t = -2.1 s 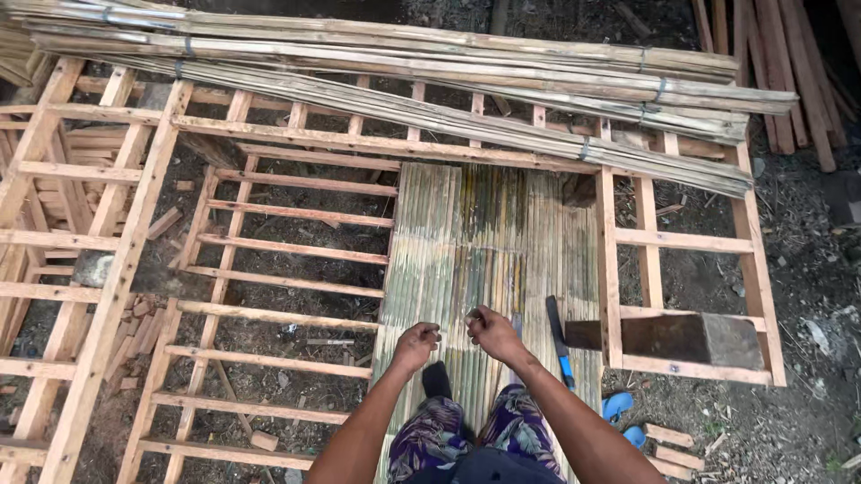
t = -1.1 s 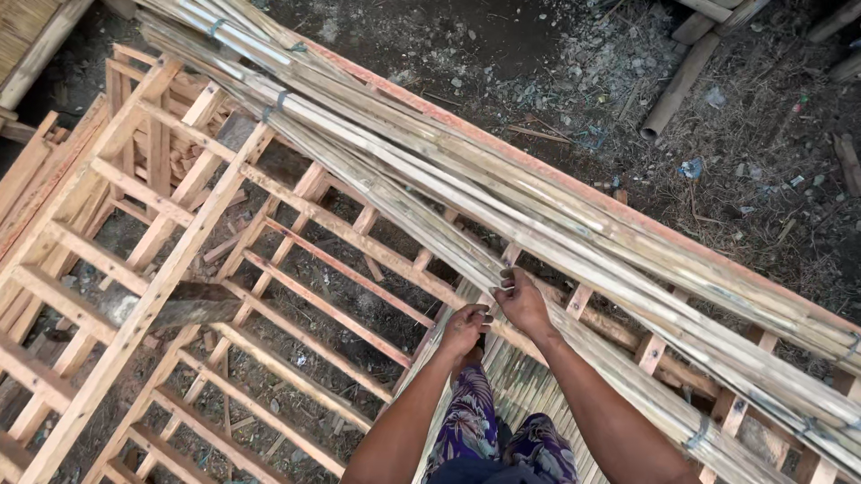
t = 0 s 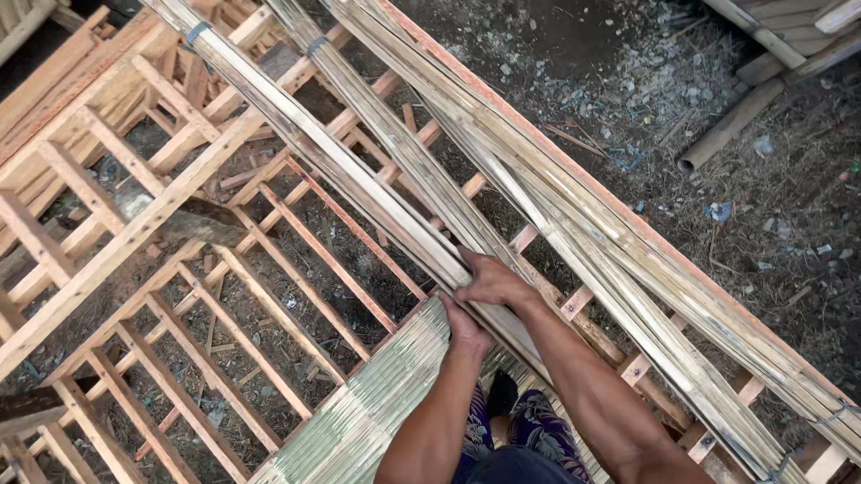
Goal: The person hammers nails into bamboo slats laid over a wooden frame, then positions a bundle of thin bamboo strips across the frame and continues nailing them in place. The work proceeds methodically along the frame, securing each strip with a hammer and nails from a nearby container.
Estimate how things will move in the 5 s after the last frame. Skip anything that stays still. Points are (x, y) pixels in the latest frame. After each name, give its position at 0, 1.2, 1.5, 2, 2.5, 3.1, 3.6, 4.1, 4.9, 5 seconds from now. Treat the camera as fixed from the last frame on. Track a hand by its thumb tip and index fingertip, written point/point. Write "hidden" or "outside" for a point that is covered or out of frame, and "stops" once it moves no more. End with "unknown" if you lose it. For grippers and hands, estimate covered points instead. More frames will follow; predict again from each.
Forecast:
bundle of bamboo strips: (451, 269) (339, 388) (334, 385) (316, 372) (282, 304) (298, 259) (393, 229) stops
blue-handled machete: outside outside outside outside outside outside outside outside (573, 382) (557, 332)
left hand: (437, 289)/(479, 278) (363, 342)/(387, 319) (375, 336)/(400, 321) (365, 343)/(388, 316) (254, 337)/(273, 305) (252, 287)/(279, 273) (460, 299)/(467, 300) (495, 349)/(500, 350) (501, 340)/(502, 342) (501, 315)/(504, 315)
right hand: (461, 299)/(465, 244) (393, 362)/(389, 308) (401, 343)/(394, 309) (388, 342)/(375, 303) (277, 329)/(262, 295) (297, 266)/(288, 244) (468, 287)/(477, 275) (524, 375)/(539, 380) (534, 379)/(544, 387) (524, 339)/(538, 343)

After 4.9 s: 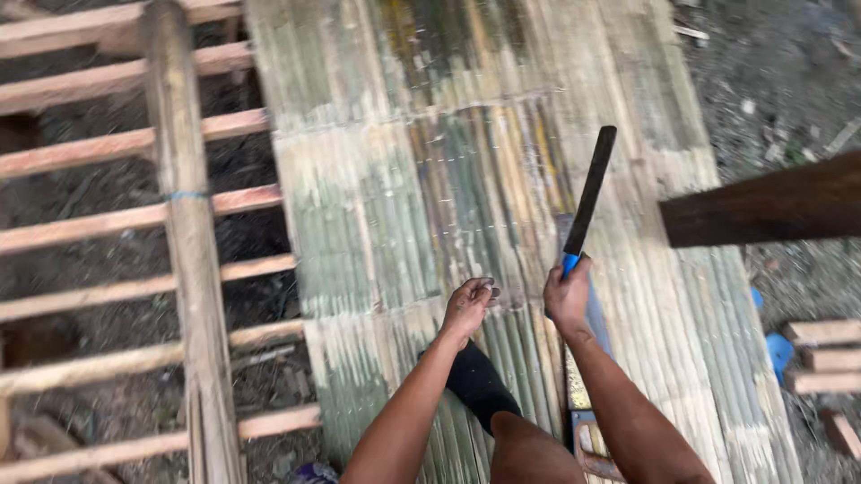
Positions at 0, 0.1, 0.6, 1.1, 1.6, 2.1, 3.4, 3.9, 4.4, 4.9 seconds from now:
bundle of bamboo strips: (206, 356) (206, 356) (231, 335) (224, 368) (235, 436) stops
blue-handled machete: (587, 208) (496, 200) (192, 153) (121, 203) outside outside outside outside outside (527, 324)
left hand: (487, 289)/(491, 284) (452, 274)/(453, 266) (257, 306)/(211, 292) (228, 332)/(175, 310) (255, 420)/(227, 414) outside outside outside outside (297, 423)/(278, 392)
right hand: (561, 264)/(578, 254) (499, 256)/(512, 236) (285, 216)/(290, 196) (231, 230)/(243, 210) (185, 304)/(169, 276) outside outside outside (323, 360)/(332, 337) (526, 270)/(556, 260)

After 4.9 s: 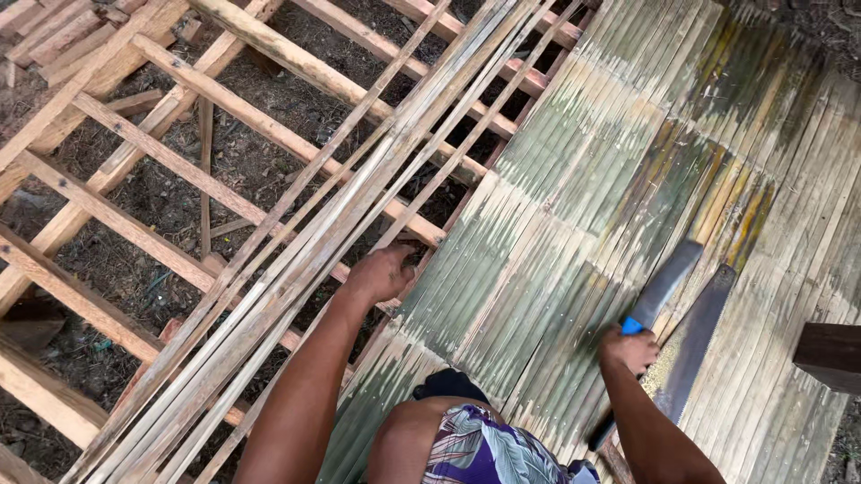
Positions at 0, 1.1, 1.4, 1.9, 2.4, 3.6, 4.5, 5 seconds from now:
bundle of bamboo strips: (316, 249) (316, 249) (316, 249) (259, 279) (238, 322) (222, 351) (214, 368) (209, 373)
left hand: (411, 273)/(409, 247) (251, 412)/(244, 402) outside outside outside outside outside outside
right hand: (616, 322)/(648, 330) (268, 383)/(263, 379) (204, 458)/(201, 451) (188, 418)/(155, 394) (161, 425)/(144, 399) (162, 409)/(148, 407) (164, 392)/(156, 386) (149, 355)/(135, 336)

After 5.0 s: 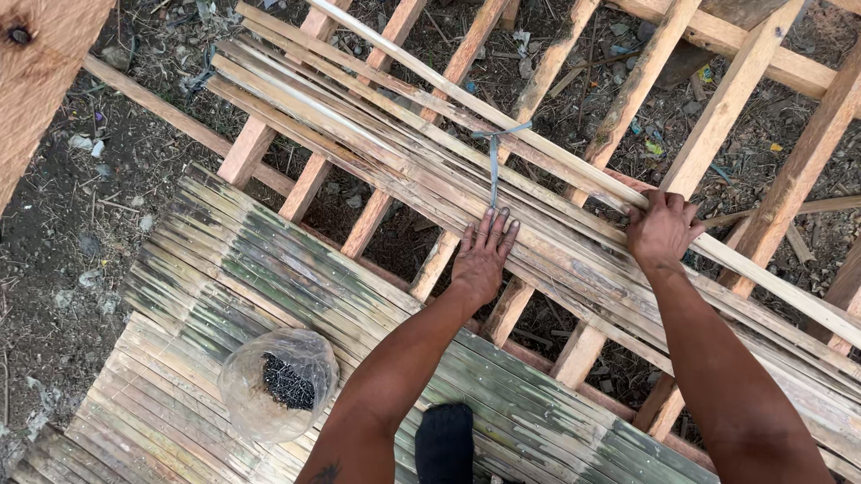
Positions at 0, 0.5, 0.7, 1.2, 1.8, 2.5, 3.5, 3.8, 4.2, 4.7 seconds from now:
bundle of bamboo strips: (572, 242) (568, 236) (564, 235) (590, 265) (653, 307) (657, 349) (649, 222) stops
thin bamboo strip: hidden hidden hidden hidden (591, 363) (611, 387) (596, 337) (554, 344) (531, 357) (514, 350)
left hand: (480, 263)/(513, 222) (479, 264)/(510, 220) (485, 260)/(514, 216) (561, 276)/(557, 227) (569, 259)/(567, 230) (534, 368)/(533, 310) (517, 303)/(523, 279) (489, 308)/(488, 292) (496, 307)/(483, 299) (486, 271)/(481, 267)
right hand: (630, 212)/(650, 196) (611, 220)/(623, 202) (559, 263)/(571, 236) (659, 322)/(695, 302) (706, 337)/(719, 313) (692, 415)/(725, 383) (686, 383)/(685, 350) (635, 373)/(650, 376) (632, 316)/(635, 312) (628, 260)/(651, 233)

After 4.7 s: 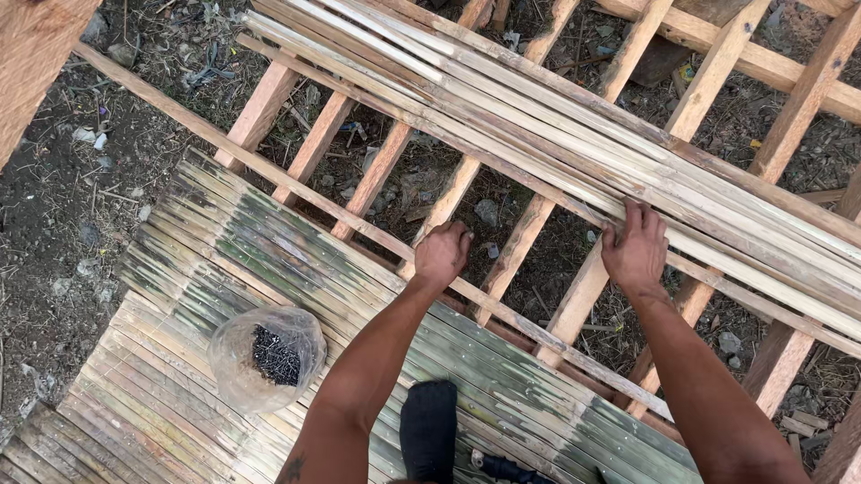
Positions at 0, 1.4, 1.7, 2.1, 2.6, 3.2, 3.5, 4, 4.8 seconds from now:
thin bamboo strip: (491, 305) (519, 310) stops
thin bamboo strip: (632, 124) (576, 120) (585, 120) (538, 264) (515, 268) (526, 289) stops
thin bamboo strip: (572, 204) (572, 204) (572, 204) (572, 204) (572, 204) (572, 204) (589, 201) (561, 256) (539, 272)
left hand: (468, 240)/(463, 238) (540, 200)/(539, 148) (529, 202)/(533, 155) (530, 259)/(524, 227) (508, 274)/(495, 232) (503, 279)/(490, 245) (496, 273)/(490, 254) (524, 247)/(517, 219) (519, 255)/(502, 222)
right hand: (606, 225)/(628, 197) (642, 143)/(641, 140) (664, 161)/(664, 142) (556, 282)/(553, 259) (555, 296)/(552, 279) (562, 308)/(558, 299) (632, 253)/(651, 228) (616, 290)/(622, 286) (653, 171)/(684, 140)

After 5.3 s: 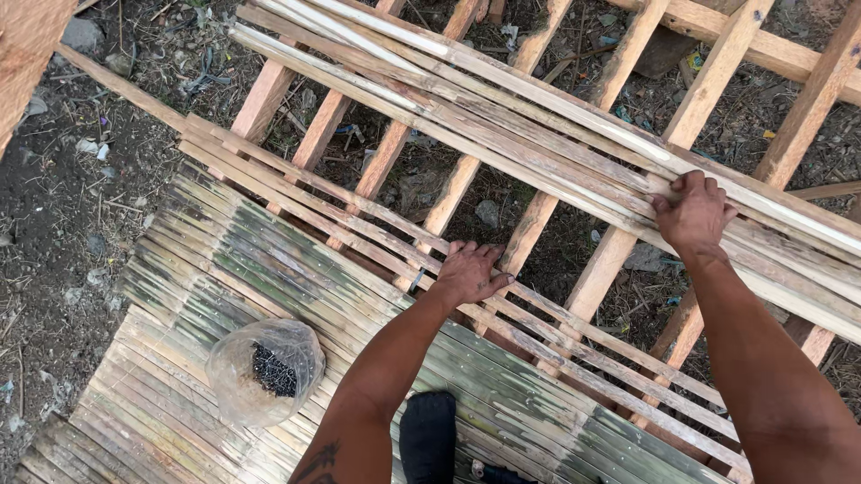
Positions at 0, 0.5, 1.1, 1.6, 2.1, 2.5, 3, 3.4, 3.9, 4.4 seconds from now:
thin bamboo strip: (572, 151) (559, 172) (553, 271) (550, 284) (544, 276) stops
thin bamboo strip: hidden hidden (588, 201) (585, 198) (565, 183) (557, 198) (546, 211) stops
thin bamboo strip: hidden hidden hidden hidden hidden (563, 177) (559, 188) (554, 194) (554, 194) (542, 182)
left hand: (512, 277)/(498, 245) (508, 285)/(499, 250) (526, 267)/(528, 242) (523, 261)/(515, 233) (525, 260)/(518, 231) (524, 260)/(519, 229) (524, 258)/(517, 228) (518, 261)/(514, 230) (521, 261)/(515, 231) (516, 264)/(508, 236)
right hand: (653, 203)/(674, 194) (653, 231)/(659, 207) (597, 310)/(601, 287) (609, 241)/(616, 219) (620, 212)/(622, 207) (605, 203)/(611, 187) (609, 203)/(609, 198) (595, 172)/(605, 160) (613, 184)/(625, 170) (597, 208)/(585, 179)

